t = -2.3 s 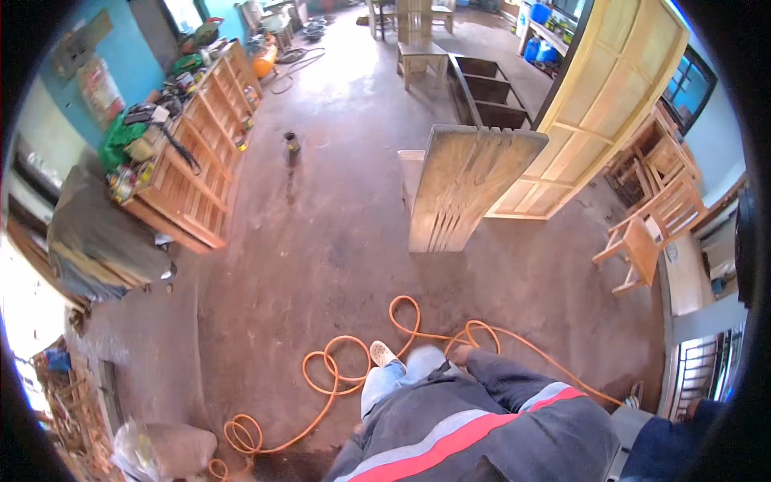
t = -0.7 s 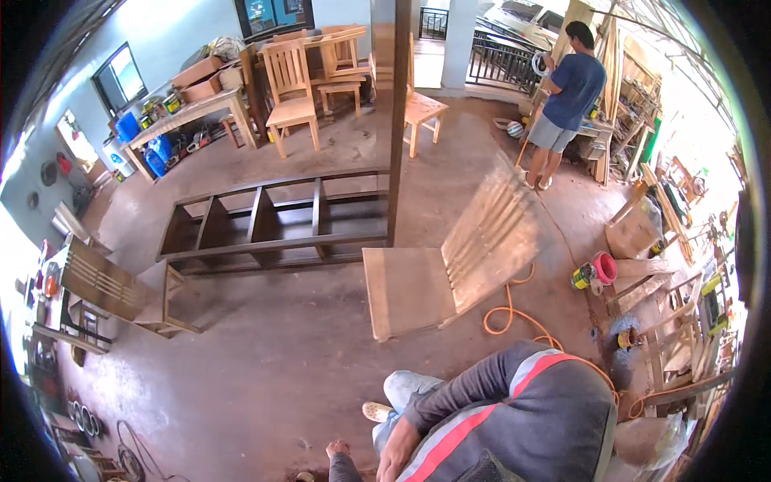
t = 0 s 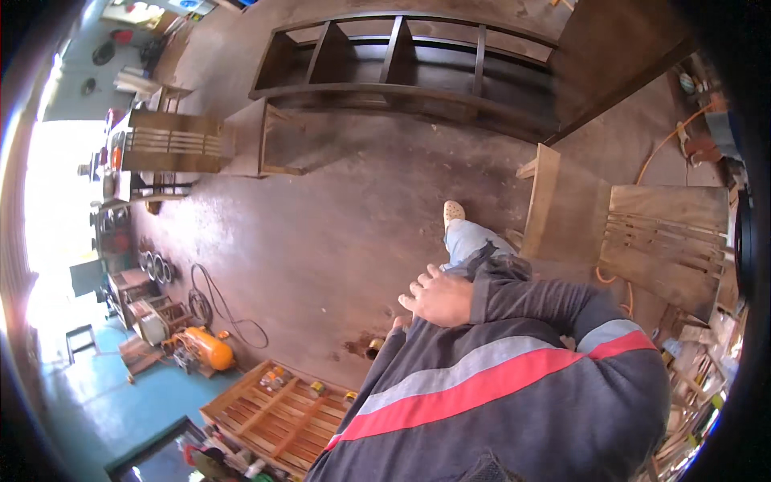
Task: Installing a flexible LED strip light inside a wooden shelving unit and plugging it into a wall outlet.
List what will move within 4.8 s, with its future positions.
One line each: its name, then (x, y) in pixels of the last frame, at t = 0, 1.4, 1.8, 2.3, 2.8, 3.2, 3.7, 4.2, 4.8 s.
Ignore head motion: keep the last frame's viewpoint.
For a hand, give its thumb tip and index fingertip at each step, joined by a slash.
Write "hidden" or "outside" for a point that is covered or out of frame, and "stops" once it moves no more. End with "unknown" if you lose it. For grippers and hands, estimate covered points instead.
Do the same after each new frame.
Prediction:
left hand: (414, 316)/(413, 317) (360, 141)/(355, 140) (418, 104)/(414, 102) (408, 167)/(404, 162) (510, 253)/(509, 244) (551, 275)/(549, 262) (560, 286)/(558, 276) (605, 299)/(601, 292) (626, 254)/(620, 250)
right hand: (425, 313)/(415, 301) (339, 105)/(375, 95) (343, 117)/(380, 107) (415, 209)/(453, 205) (481, 291)/(505, 286) (567, 346)/(577, 341) (611, 361)/(620, 346) (639, 376)/(642, 363) (669, 315)/(669, 305)

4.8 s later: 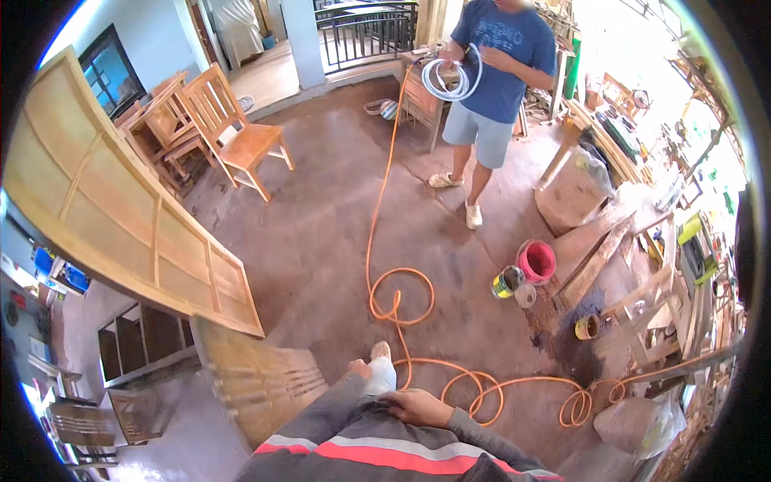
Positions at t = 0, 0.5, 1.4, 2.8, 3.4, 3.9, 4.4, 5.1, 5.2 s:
white flexible LED strip: (448, 80) (448, 80) (448, 80) (448, 80) (497, 66) (433, 24) (409, 34) (393, 60) (392, 64)
small clear plastic end cap: hidden hidden hidden hidden (490, 145) (421, 125) (390, 107) (358, 105) (355, 104)
left hand: (366, 365)/(363, 365) (319, 354)/(318, 357) (297, 238)/(295, 241) (320, 220)/(318, 221) (365, 195)/(360, 198) (418, 108)/(430, 112) (388, 90)/(393, 95) (354, 94)/(361, 97) (352, 95)/(359, 98)
right hand: (390, 411)/(385, 400) (366, 351)/(363, 342) (342, 242)/(342, 247) (468, 230)/(481, 236) (507, 177)/(504, 182) (481, 162)/(474, 167) (405, 112)/(419, 109) (362, 111)/(368, 110) (362, 113)/(367, 112)

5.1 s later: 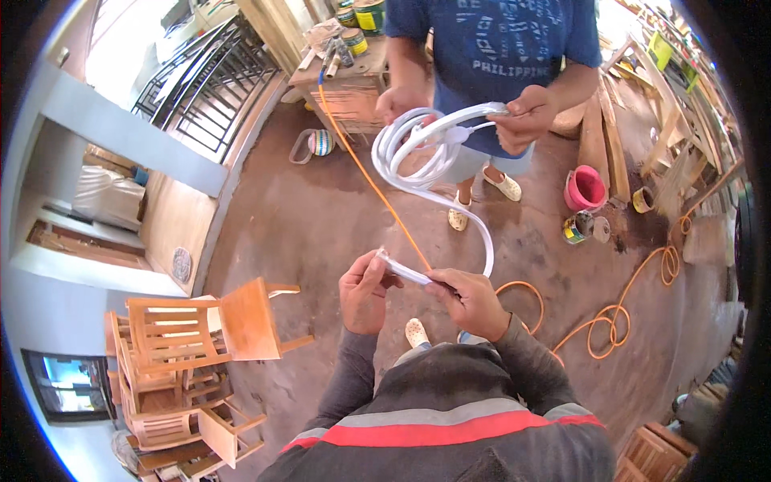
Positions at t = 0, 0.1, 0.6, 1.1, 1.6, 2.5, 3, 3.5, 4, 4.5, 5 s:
white flexible LED strip: (410, 163) (411, 169) (423, 187) (440, 193) (484, 196) (522, 220) (567, 246) (618, 252) (634, 256) (650, 260) (616, 246)
small clear plastic end cap: (383, 254) (380, 259) (386, 259) (399, 259) (423, 259) (493, 284) (503, 290) (504, 299) (511, 299) (515, 300) (520, 313)
left hand: (376, 258)/(385, 248) (374, 262)/(383, 251) (381, 261)/(389, 254) (394, 257)/(401, 255) (415, 255)/(424, 254) (477, 290)/(489, 272) (496, 289)/(510, 278) (502, 301)/(515, 289) (502, 308)/(501, 297) (508, 320)/(513, 310) (503, 327)/(511, 325)
right hand: (432, 288)/(431, 274) (433, 290)/(432, 276) (470, 260)/(496, 215) (509, 221)/(534, 179) (446, 299)/(451, 276) (491, 306)/(501, 286) (518, 322)/(526, 304) (532, 332)/(534, 310) (541, 314)/(540, 308) (548, 297)/(548, 300) (536, 306)/(542, 304)

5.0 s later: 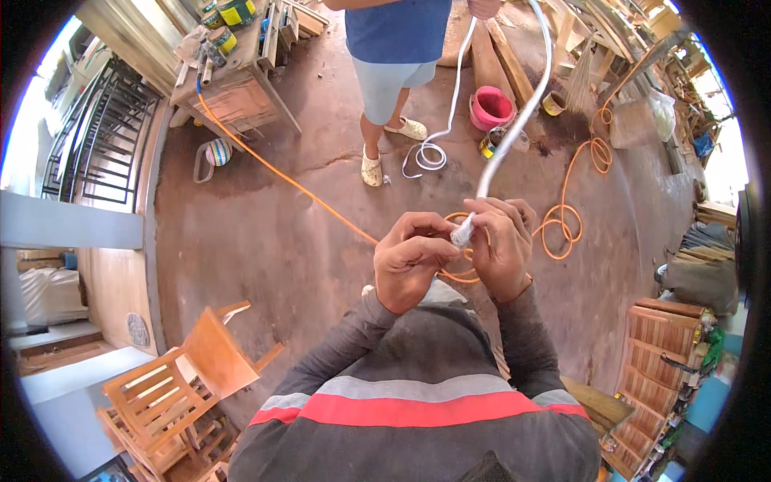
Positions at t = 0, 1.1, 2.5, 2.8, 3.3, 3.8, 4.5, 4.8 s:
white flexible LED strip: (530, 106) (469, 131) (521, 80) (552, 81) (560, 97) (531, 98) (519, 102) (493, 87)
small clear plastic end cap: (461, 236) (420, 236) hidden (431, 252) (441, 237) (435, 234) (455, 254) (450, 280)
left hand: (448, 255)/(454, 249) (409, 242)/(407, 235) (413, 246)/(416, 236) (418, 249)/(418, 239) (425, 243)/(428, 239) (422, 224)/(425, 217) (444, 255)/(447, 251) (450, 259)/(454, 262)
right hand: (474, 220)/(479, 217) (441, 245)/(441, 234) (426, 248)/(426, 237) (435, 260)/(436, 244) (460, 242)/(457, 231) (460, 223)/(478, 206) (453, 251)/(453, 244) (469, 258)/(466, 249)

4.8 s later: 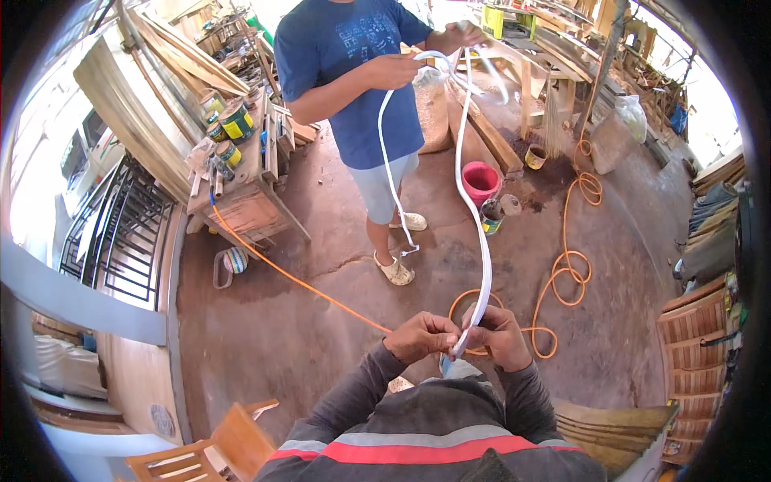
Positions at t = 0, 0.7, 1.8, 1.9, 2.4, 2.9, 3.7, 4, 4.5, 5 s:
white flexible LED strip: (459, 175) (456, 166) (518, 225) (508, 230) (485, 246) (485, 225) (464, 226) (493, 214) (538, 225) (509, 260)
small clear plastic end cap: (455, 351) (464, 325) (467, 314) (468, 314) (474, 314) (469, 306) (468, 289) (483, 291) (454, 304) (481, 316)
left hand: (452, 333)/(457, 335) (458, 326)/(460, 326) (454, 316)/(456, 313) (455, 315)/(457, 314) (465, 312)/(467, 316) (462, 311)/(463, 314) (465, 295)/(460, 300) (479, 295)/(476, 302) (446, 310)/(446, 316) (468, 316)/(461, 322)
right hand: (468, 329)/(464, 321) (464, 319)/(463, 316) (498, 288)/(487, 290) (496, 288)/(486, 291) (503, 277)/(492, 283) (497, 265)/(485, 271) (492, 254)/(482, 261) (510, 252)/(498, 258) (543, 257)/(533, 259) (545, 274)/(534, 277)

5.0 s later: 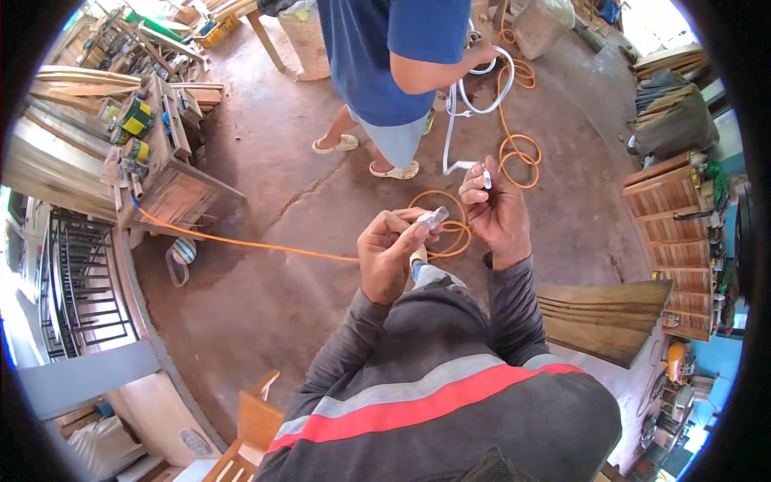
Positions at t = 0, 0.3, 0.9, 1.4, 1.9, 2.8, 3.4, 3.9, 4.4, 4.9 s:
white flexible LED strip: (448, 151) (451, 150) (465, 155) (519, 136) (533, 144) (582, 149) (606, 132) (648, 151) (661, 195) (669, 248)
small clear plastic end cap: (434, 219) (440, 222) (437, 220) (445, 225) (435, 234) (521, 172) (551, 151) (538, 156) (511, 182) (540, 182)
left hand: (419, 223)/(413, 232) (428, 227)/(417, 234) (425, 225)/(414, 231) (434, 227)/(422, 228) (433, 230)/(421, 226) (518, 173)/(503, 174) (543, 150)/(537, 144) (531, 150)/(523, 143) (505, 176)/(497, 170) (534, 174)/(525, 166)
right hand: (494, 157)/(482, 162) (499, 162)/(489, 168) (496, 159)/(485, 165) (522, 160)/(507, 164) (519, 173)/(502, 175) (564, 156)/(553, 159) (605, 149)/(596, 145) (641, 173)/(637, 157) (652, 225)/(648, 198) (648, 252)/(647, 246)

